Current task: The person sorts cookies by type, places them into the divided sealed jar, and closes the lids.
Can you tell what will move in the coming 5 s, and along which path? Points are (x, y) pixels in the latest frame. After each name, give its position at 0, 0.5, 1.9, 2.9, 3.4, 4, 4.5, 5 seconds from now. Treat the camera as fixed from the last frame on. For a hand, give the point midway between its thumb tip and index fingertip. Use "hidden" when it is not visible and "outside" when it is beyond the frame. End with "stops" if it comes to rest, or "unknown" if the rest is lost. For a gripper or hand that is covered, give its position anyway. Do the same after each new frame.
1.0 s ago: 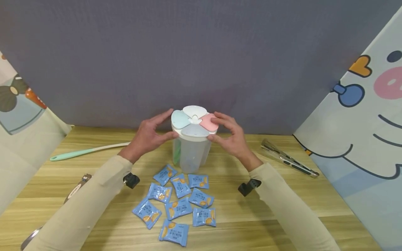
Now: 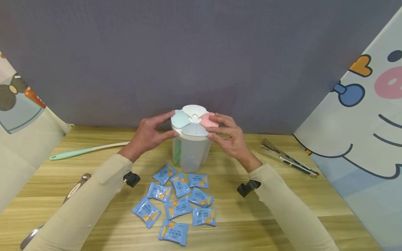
right hand: (209, 133) (209, 132) (210, 119) (221, 124) (217, 160) (209, 175) (206, 176) (205, 178)

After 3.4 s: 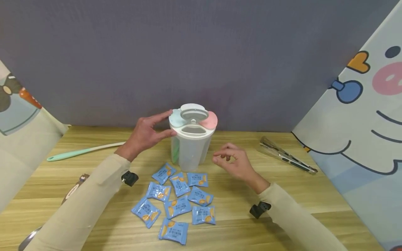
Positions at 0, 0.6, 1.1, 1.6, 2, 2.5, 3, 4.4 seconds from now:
blue cookie packet: (198, 179) (198, 179) (198, 179) (198, 180) (199, 180) (203, 177) (208, 168) (212, 125)
right hand: (216, 159) (208, 174) (205, 175) (204, 177) (206, 178) (213, 176) (219, 166) (227, 121)

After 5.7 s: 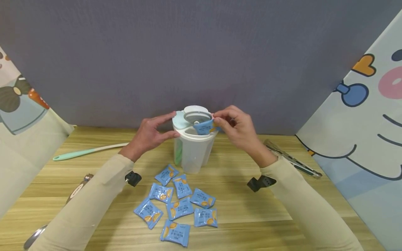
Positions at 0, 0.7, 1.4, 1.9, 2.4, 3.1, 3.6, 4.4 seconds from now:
blue cookie packet: (206, 127) (193, 164) stops
blue cookie packet: (203, 199) (203, 199) (203, 199) (203, 199) (203, 200) (205, 199) (205, 195) (211, 161)
right hand: (216, 119) (216, 129) (211, 173) (201, 187) (196, 191) (198, 193) (202, 187) (217, 152)

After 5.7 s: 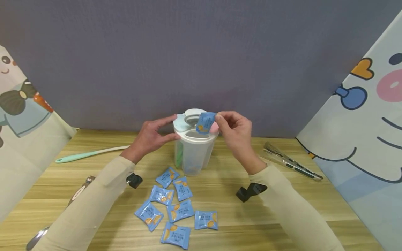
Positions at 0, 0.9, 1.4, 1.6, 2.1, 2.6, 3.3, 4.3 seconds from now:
blue cookie packet: (206, 123) (192, 167) stops
blue cookie packet: (206, 220) (206, 220) (206, 220) (206, 220) (206, 220) (206, 220) (206, 218) (213, 199)
right hand: (218, 117) (213, 127) (218, 140) (220, 152) (213, 186) (216, 214) (216, 218) (227, 200)

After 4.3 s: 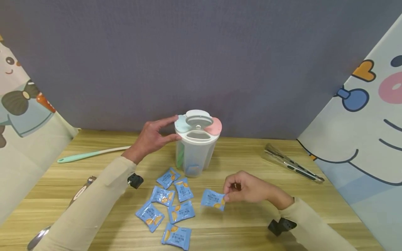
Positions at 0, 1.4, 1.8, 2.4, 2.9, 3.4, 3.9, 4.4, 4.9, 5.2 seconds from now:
blue cookie packet: (214, 200) (213, 130) (208, 128) (206, 132) (203, 133) stops
right hand: (228, 201) (229, 134) (223, 128) (216, 123) (215, 124) (212, 130) (210, 137) (211, 134) (213, 129) (213, 136)

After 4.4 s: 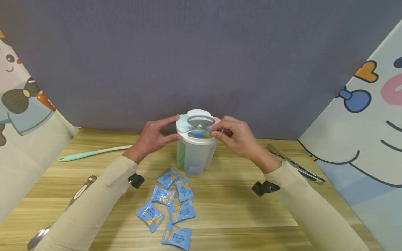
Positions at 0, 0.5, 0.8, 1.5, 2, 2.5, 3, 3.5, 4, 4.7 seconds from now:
blue cookie packet: (201, 134) (201, 135) (202, 135) (201, 134) (195, 163) stops
right hand: (213, 134) (214, 129) (214, 137) (215, 131) (219, 120) (216, 123) (216, 132) (217, 130) (215, 128) (213, 129)

